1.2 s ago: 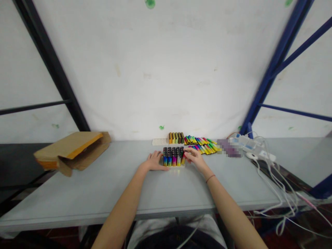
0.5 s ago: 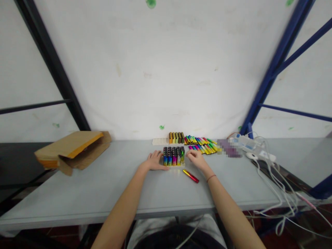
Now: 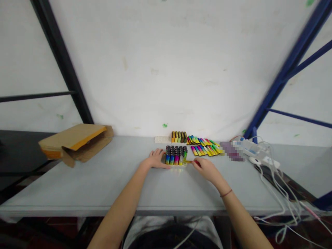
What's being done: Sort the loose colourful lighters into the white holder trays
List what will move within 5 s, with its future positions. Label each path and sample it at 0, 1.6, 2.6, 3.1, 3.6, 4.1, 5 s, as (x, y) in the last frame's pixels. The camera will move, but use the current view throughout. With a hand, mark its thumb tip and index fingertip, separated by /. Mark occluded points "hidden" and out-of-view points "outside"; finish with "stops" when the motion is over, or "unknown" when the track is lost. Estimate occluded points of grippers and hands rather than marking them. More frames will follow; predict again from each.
red and yellow lighter: (191, 163) (185, 158) (185, 158) (185, 158) (185, 158) (185, 158) hidden
magenta and yellow lighter: (195, 151) (193, 151) (198, 152) (200, 152) hidden hidden (186, 158)
right hand: (193, 163)/(193, 167) (194, 154)/(192, 148) unknown

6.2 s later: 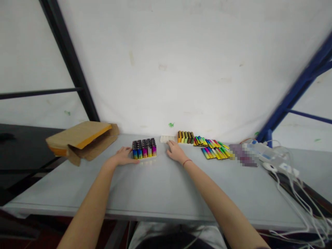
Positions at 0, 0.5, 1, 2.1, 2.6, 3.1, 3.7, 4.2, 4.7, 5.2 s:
white holder tray filled with lighters: (145, 154) hidden hidden (169, 139) stops
magenta and yellow lighter: (154, 151) hidden hidden (177, 137) stops
white holder tray: (169, 139) (172, 150) (182, 152) (184, 153) (184, 157) (184, 158) (185, 159) (185, 160) stops
blue and yellow lighter: (205, 154) (205, 154) (205, 154) (205, 151) (202, 150) (204, 152) (205, 152) (204, 153) (199, 151) (186, 149)
right hand: (168, 150)/(168, 143) (172, 161)/(171, 156) (184, 164)/(181, 158) (203, 153)/(203, 152) (199, 149)/(197, 147) (205, 146)/(203, 155) (207, 148)/(205, 156) (206, 149)/(204, 156) (201, 147)/(197, 153) (186, 151)/(184, 146)

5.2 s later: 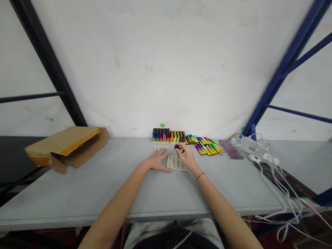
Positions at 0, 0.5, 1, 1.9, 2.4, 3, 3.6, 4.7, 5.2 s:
blue and yellow lighter: (177, 148) (170, 152) stops
magenta and yellow lighter: (201, 149) (201, 149) (199, 148) (193, 150) (194, 150) (195, 151) (193, 150) (170, 157) (170, 154)
right hand: (177, 150)/(175, 145) (170, 153)/(168, 148) (200, 149)/(201, 145) (192, 143)/(193, 154) unknown

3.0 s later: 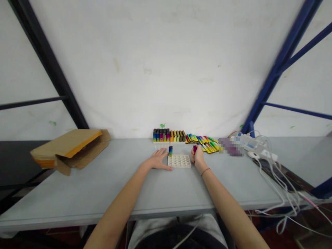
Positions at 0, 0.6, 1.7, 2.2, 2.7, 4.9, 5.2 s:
magenta and yellow lighter: (195, 149) (193, 149) (170, 156) (170, 153) stops
right hand: (196, 145)/(195, 152) (194, 143)/(192, 151) (171, 156)/(169, 153) (193, 148)/(191, 143) (198, 151)/(197, 150) unknown

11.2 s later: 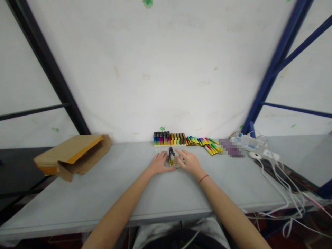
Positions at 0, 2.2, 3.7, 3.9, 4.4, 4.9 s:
gold and yellow lighter: hidden (196, 152) (188, 149) (180, 155) (174, 159) (172, 162)
right hand: (180, 156)/(176, 150) (196, 147)/(196, 155) (184, 150)/(185, 150) (180, 154)/(180, 154) (173, 160)/(174, 154) (172, 161)/(170, 158)

